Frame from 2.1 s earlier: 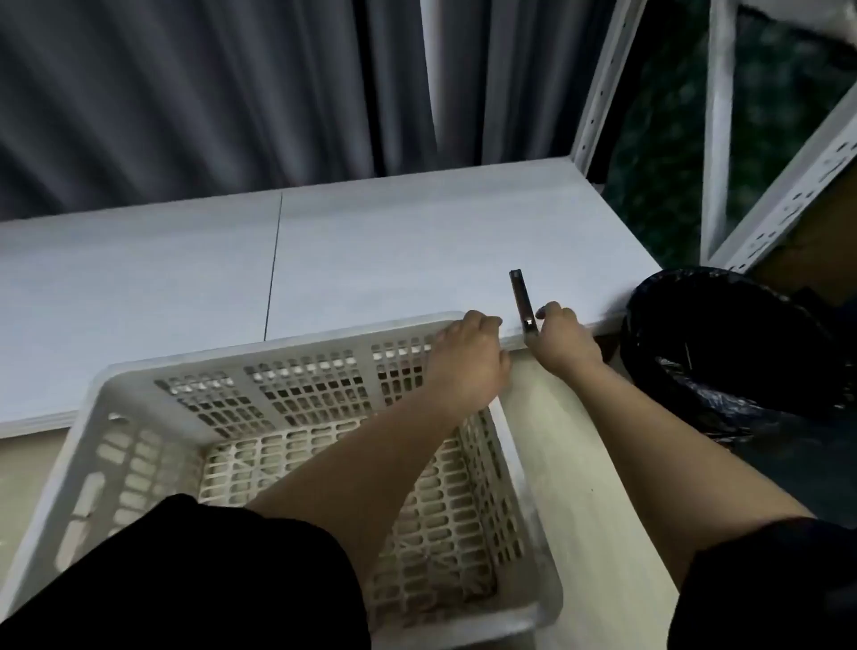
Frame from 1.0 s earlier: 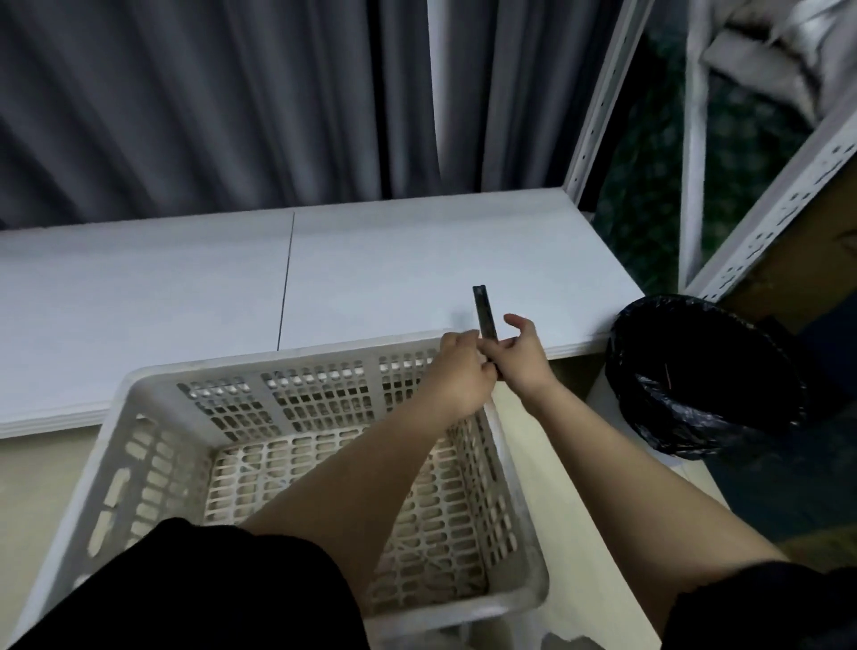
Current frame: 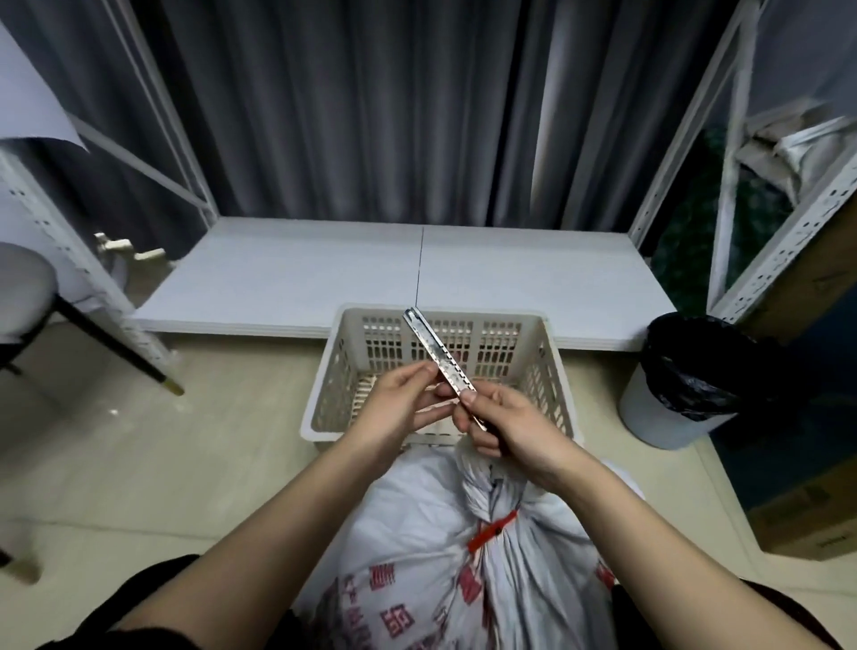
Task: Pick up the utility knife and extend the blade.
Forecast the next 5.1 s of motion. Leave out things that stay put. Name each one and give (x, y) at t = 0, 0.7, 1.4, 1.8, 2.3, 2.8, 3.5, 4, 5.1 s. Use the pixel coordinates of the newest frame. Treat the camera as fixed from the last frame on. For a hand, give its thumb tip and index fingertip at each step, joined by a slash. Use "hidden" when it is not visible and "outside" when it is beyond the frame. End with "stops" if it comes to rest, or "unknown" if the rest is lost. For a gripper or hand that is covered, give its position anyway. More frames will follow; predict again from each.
metal utility knife: (447, 370) (434, 356) (431, 363) (436, 373) (439, 385) (453, 358) (473, 376) (445, 374) (439, 374)
left hand: (437, 364)/(459, 366) (432, 346)/(454, 339) (431, 355)/(451, 357) (440, 375)/(458, 371) (440, 388)/(458, 385) (464, 389)/(482, 370) (464, 389)/(475, 417) (449, 382)/(463, 401) (445, 384)/(467, 400)
right hand: (457, 392)/(435, 394) (454, 371)/(439, 390) (463, 382)/(443, 407) (460, 390)/(450, 421) (459, 395)/(440, 404) (459, 364)/(429, 394) (479, 350)/(457, 362) (429, 426)/(451, 363) (425, 418)/(439, 357)

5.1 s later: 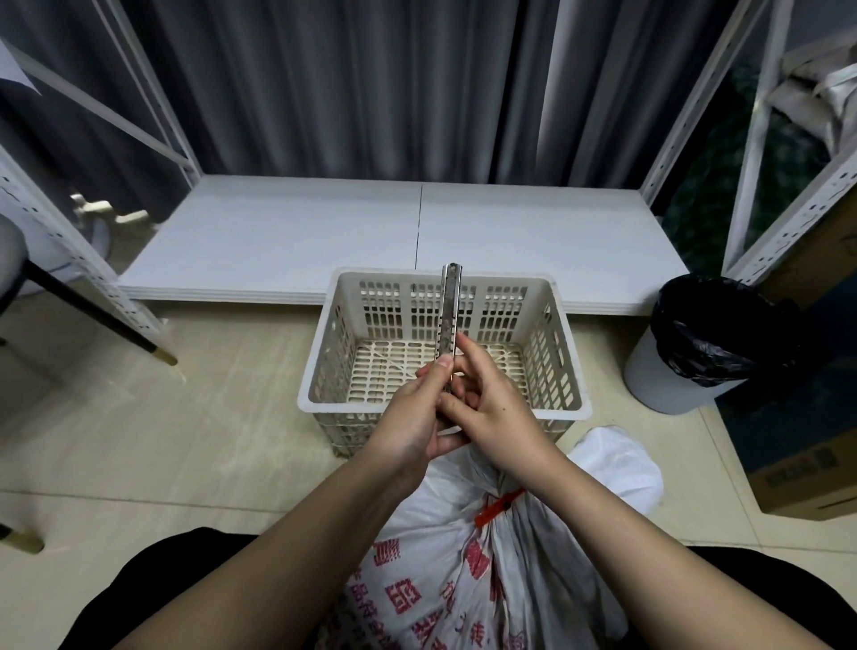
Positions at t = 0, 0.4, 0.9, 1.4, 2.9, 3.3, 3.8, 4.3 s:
left hand: (453, 355)/(477, 373) (450, 342)/(484, 377) (421, 311)/(443, 320) (424, 322)/(452, 320) (472, 371)/(438, 296) (463, 380)/(440, 306) (478, 403)/(454, 324) (475, 399)/(465, 354)
right hand: (431, 392)/(446, 325) (431, 381)/(437, 333) (446, 381)/(448, 367) (448, 366)/(425, 384) (452, 341)/(416, 383) (458, 346)/(420, 377) (455, 351)/(436, 369) (448, 351)/(431, 374)

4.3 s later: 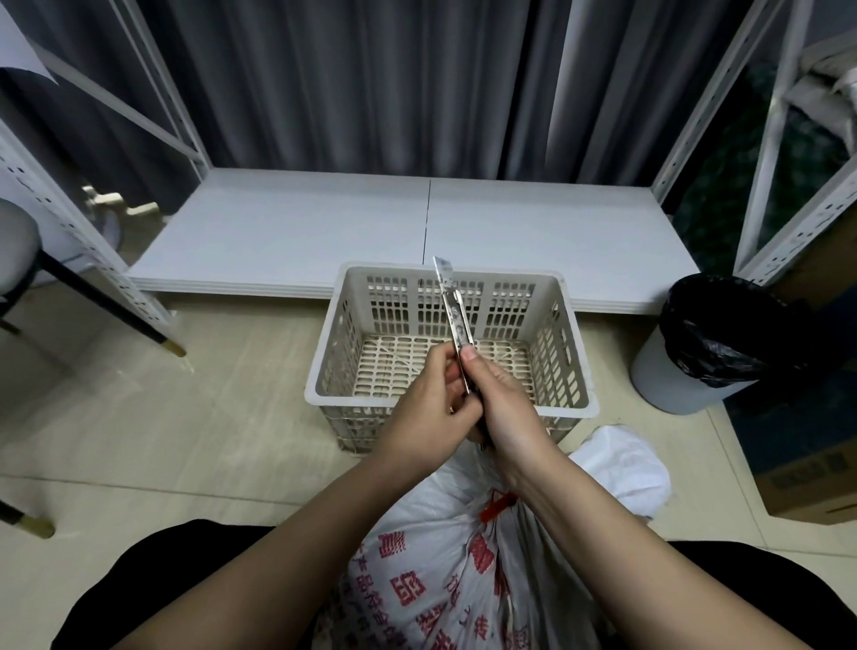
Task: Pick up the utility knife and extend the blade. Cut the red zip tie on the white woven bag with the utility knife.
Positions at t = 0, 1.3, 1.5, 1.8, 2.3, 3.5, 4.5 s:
metal utility knife: (463, 346) (465, 377) (470, 391) (470, 382) (500, 386) (500, 437) (468, 453)
white woven bag with red print: (469, 543) (469, 543) (469, 543) (469, 543) (469, 543) (450, 561) (441, 568)
left hand: (483, 394)/(473, 349) (447, 358)/(456, 333) (445, 354)/(464, 348) (455, 358)/(467, 345) (472, 394)/(484, 377) (439, 411)/(451, 422) (430, 424)/(438, 435)
right hand: (457, 345)/(440, 368) (462, 376)/(441, 376) (476, 378)/(439, 384) (466, 375)/(450, 378) (492, 352)/(483, 395) (452, 464)/(477, 441) (424, 486)/(460, 443)

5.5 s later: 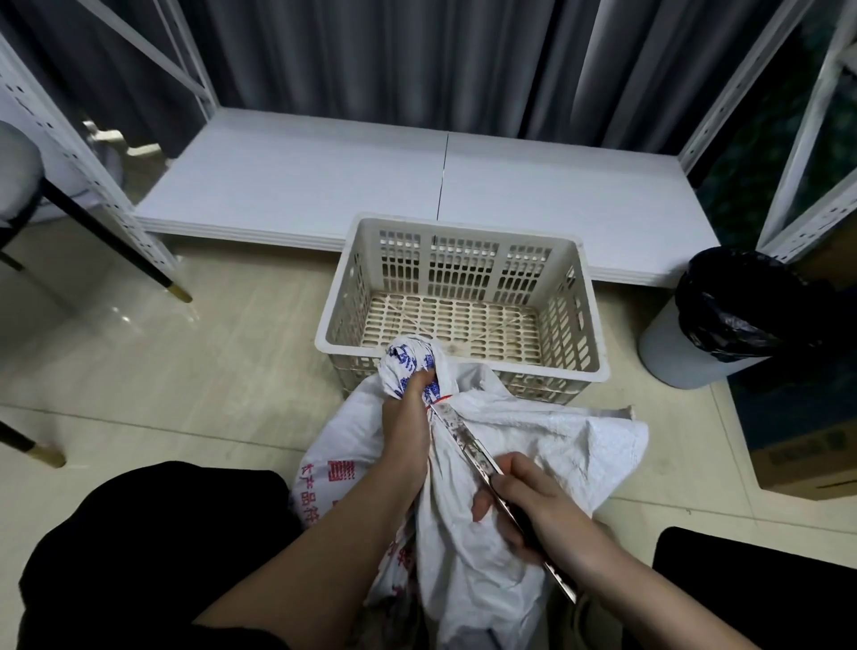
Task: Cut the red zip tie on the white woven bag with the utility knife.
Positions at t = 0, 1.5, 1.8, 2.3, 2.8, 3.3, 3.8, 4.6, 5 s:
metal utility knife: (498, 485) (502, 485) (516, 495) (511, 495) (502, 483) (504, 467) (490, 463) (485, 461) (478, 456)
left hand: (434, 372)/(442, 382) (438, 378)/(442, 388) (439, 382)/(441, 388) (439, 381)/(453, 388) (441, 374)/(451, 384) (437, 370)/(447, 384) (427, 367)/(446, 385) (417, 370)/(441, 383) (415, 371)/(442, 385)
right hand: (491, 474)/(493, 482) (494, 478)/(507, 488) (499, 483)/(515, 488) (491, 477)/(492, 482) (471, 482)/(495, 463) (491, 461)/(488, 414) (476, 452)/(485, 469) (473, 458)/(489, 485) (468, 451)/(469, 480)

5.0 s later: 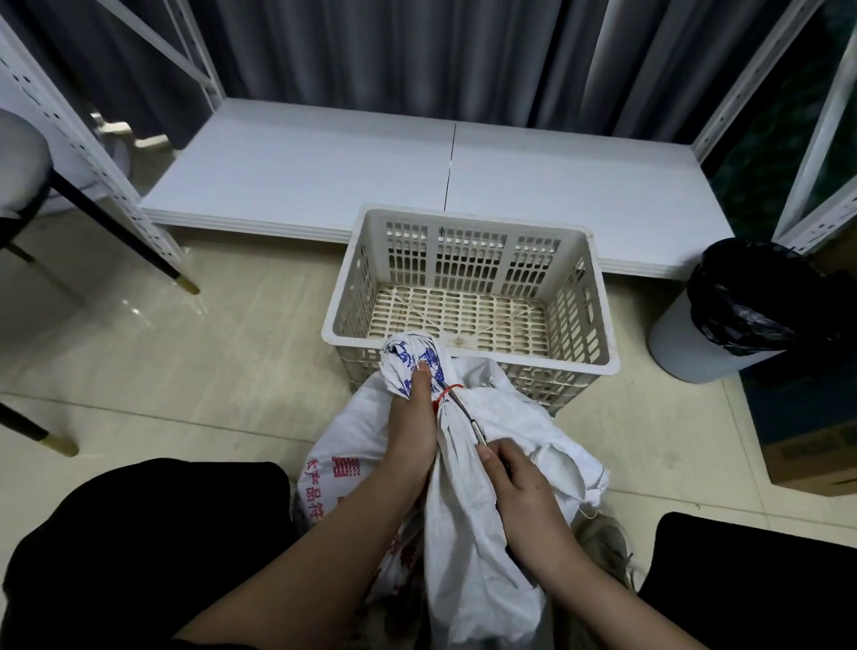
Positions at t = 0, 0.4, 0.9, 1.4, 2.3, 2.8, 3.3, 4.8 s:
metal utility knife: (486, 449) (477, 440) (480, 444) (479, 428) (479, 425) (477, 438) (474, 429) (560, 347)
white woven bag with red print: (446, 509) (437, 507) (439, 503) (443, 500) (441, 498) (434, 498) (436, 494) (450, 483)
left hand: (423, 362)/(450, 377) (420, 358)/(442, 369) (427, 352)/(440, 356) (429, 354)/(431, 342) (431, 353)/(435, 347) (425, 348)/(432, 343) (428, 351)/(437, 347) (424, 345)/(422, 347)
right hand: (477, 443)/(478, 472) (468, 429)/(465, 466) (470, 438)/(454, 463) (475, 424)/(451, 444) (475, 419)/(453, 438) (464, 426)/(447, 452) (471, 429)/(449, 456) (549, 321)/(546, 360)

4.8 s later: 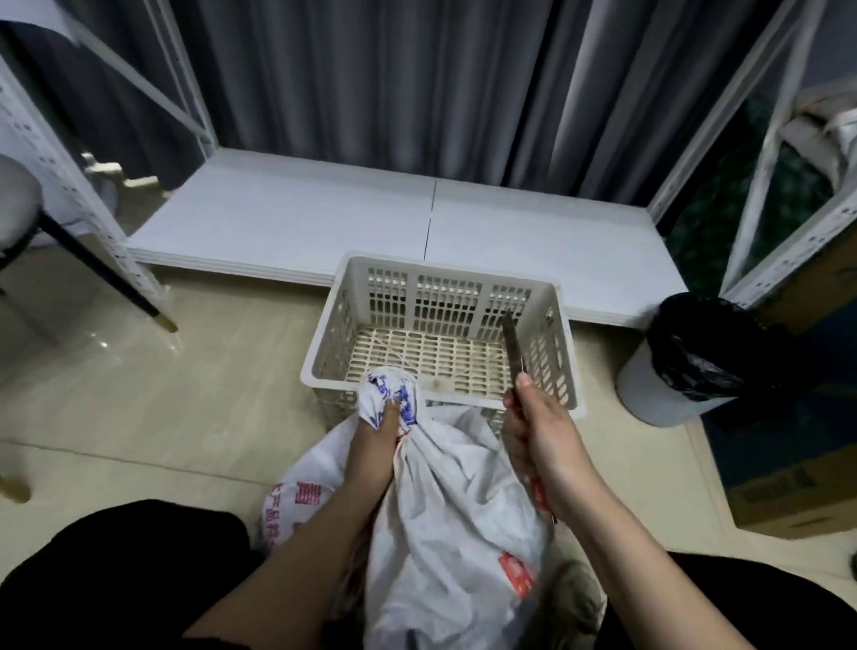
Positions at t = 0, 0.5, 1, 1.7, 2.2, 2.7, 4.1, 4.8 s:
metal utility knife: (524, 395) (507, 397) (493, 402) (527, 420) (626, 458) (613, 423) (634, 280) (576, 323)
white woven bag with red print: (422, 529) (421, 529) (425, 533) (429, 538) (430, 541) (450, 559) (448, 493) (449, 485)
red zip tie: (399, 438) (405, 455) (412, 472) (393, 461) (388, 401) (564, 484) (464, 386) (523, 281)
left hand: (399, 390)/(398, 391) (404, 377)/(402, 394) (449, 450)/(435, 442) (372, 435)/(371, 431) (354, 357)/(356, 350) (510, 404)/(506, 408) (433, 324)/(438, 340) (487, 306)/(514, 243)
right hand: (514, 371)/(511, 408) (475, 373)/(492, 399) (469, 390)/(487, 412) (505, 408)/(507, 410) (589, 460)/(619, 463) (562, 420)/(597, 419) (610, 296)/(616, 283) (544, 344)/(562, 325)

